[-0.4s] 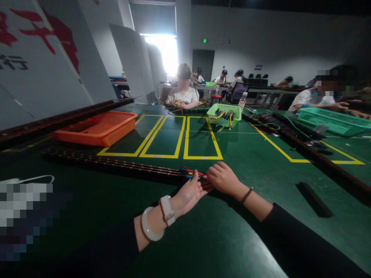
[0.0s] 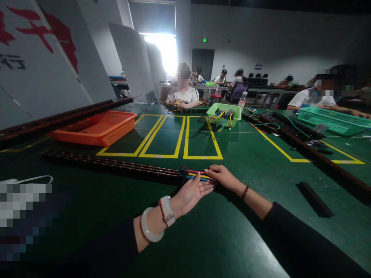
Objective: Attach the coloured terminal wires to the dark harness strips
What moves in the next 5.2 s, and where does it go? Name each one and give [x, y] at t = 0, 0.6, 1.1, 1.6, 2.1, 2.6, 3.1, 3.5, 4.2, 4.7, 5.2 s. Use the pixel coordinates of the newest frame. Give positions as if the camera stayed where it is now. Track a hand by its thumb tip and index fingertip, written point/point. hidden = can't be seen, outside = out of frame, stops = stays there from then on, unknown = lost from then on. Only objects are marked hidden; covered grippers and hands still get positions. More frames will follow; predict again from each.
left hand: [201, 173]/[209, 177] [201, 173]/[209, 177] [202, 174]/[209, 176] [201, 173]/[207, 177] [201, 173]/[206, 177] [207, 179]/[215, 183] [206, 177]/[212, 178] [201, 171]/[207, 174] stops
right hand: [204, 170]/[212, 179] [215, 160]/[214, 170] [207, 175]/[215, 182] [207, 172]/[213, 175] [206, 180]/[213, 182] [206, 176]/[210, 169] [202, 175]/[202, 171] [203, 175]/[201, 175] [205, 176]/[208, 178] [205, 166]/[208, 171] [207, 182]/[215, 184]

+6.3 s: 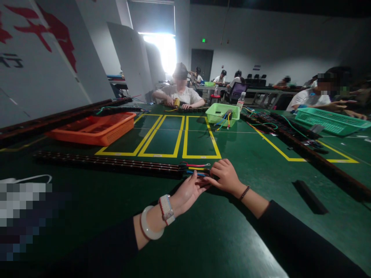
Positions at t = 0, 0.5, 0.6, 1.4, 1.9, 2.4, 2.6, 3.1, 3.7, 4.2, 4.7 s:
left hand: [199, 171]/[205, 174] [204, 176]/[210, 182] [205, 177]/[211, 184] [200, 170]/[208, 173] [198, 170]/[206, 175] [196, 170]/[208, 176] [197, 169]/[210, 179] [198, 170]/[209, 175] [199, 172]/[207, 177] [198, 170]/[206, 174] [202, 174]/[208, 178]
right hand: [205, 177]/[212, 177] [205, 174]/[213, 172] [204, 173]/[211, 168] [202, 172]/[204, 172] [204, 177]/[201, 175] [205, 170]/[209, 175] [204, 166]/[207, 170] [205, 175]/[214, 180] [205, 167]/[209, 170] [205, 174]/[213, 174] [204, 174]/[214, 176]

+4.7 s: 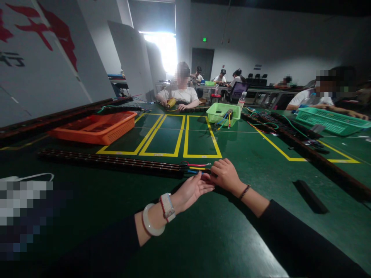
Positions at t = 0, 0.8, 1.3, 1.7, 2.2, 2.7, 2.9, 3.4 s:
right hand: [205, 173]/[214, 176] [213, 166]/[216, 160] [212, 164]/[215, 158] [212, 165]/[213, 159] [194, 253]/[192, 255] [178, 180]/[175, 182] [174, 171]/[175, 172] [164, 181]/[167, 164]

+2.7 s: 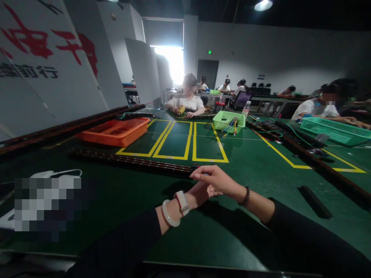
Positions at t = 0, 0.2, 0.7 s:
right hand: [194, 177]/[191, 179] [189, 170]/[188, 172] [177, 181]/[179, 165]

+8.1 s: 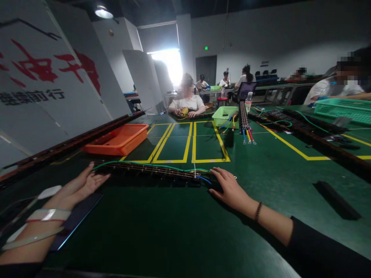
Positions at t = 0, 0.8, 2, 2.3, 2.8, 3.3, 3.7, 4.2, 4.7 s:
short dark harness strip with green wire: [152, 173] [161, 177] [159, 175] [160, 176] [157, 176] [157, 174] [158, 178] [156, 178] [149, 180]
right hand: [212, 190]/[210, 172] [211, 192]/[208, 179] [214, 192]/[209, 179] [213, 192]/[209, 180] [213, 191]/[209, 180] [211, 191]/[209, 177] [212, 187]/[210, 177] [204, 189]/[207, 182] [202, 189]/[202, 187]

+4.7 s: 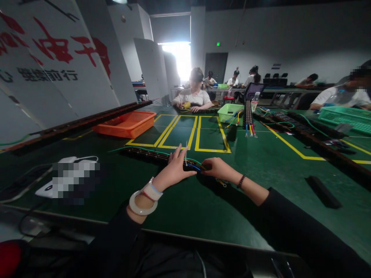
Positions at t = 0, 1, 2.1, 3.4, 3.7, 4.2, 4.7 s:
left hand: [194, 171]/[190, 150] [199, 164]/[204, 169] [201, 165]/[209, 167] [203, 167]/[209, 172] [202, 165]/[207, 172] stops
right hand: [202, 172]/[203, 170] [206, 173]/[205, 174] [207, 175]/[213, 176] [211, 177]/[217, 178] [213, 167]/[216, 168] [205, 168]/[213, 166] [211, 166]/[204, 166]

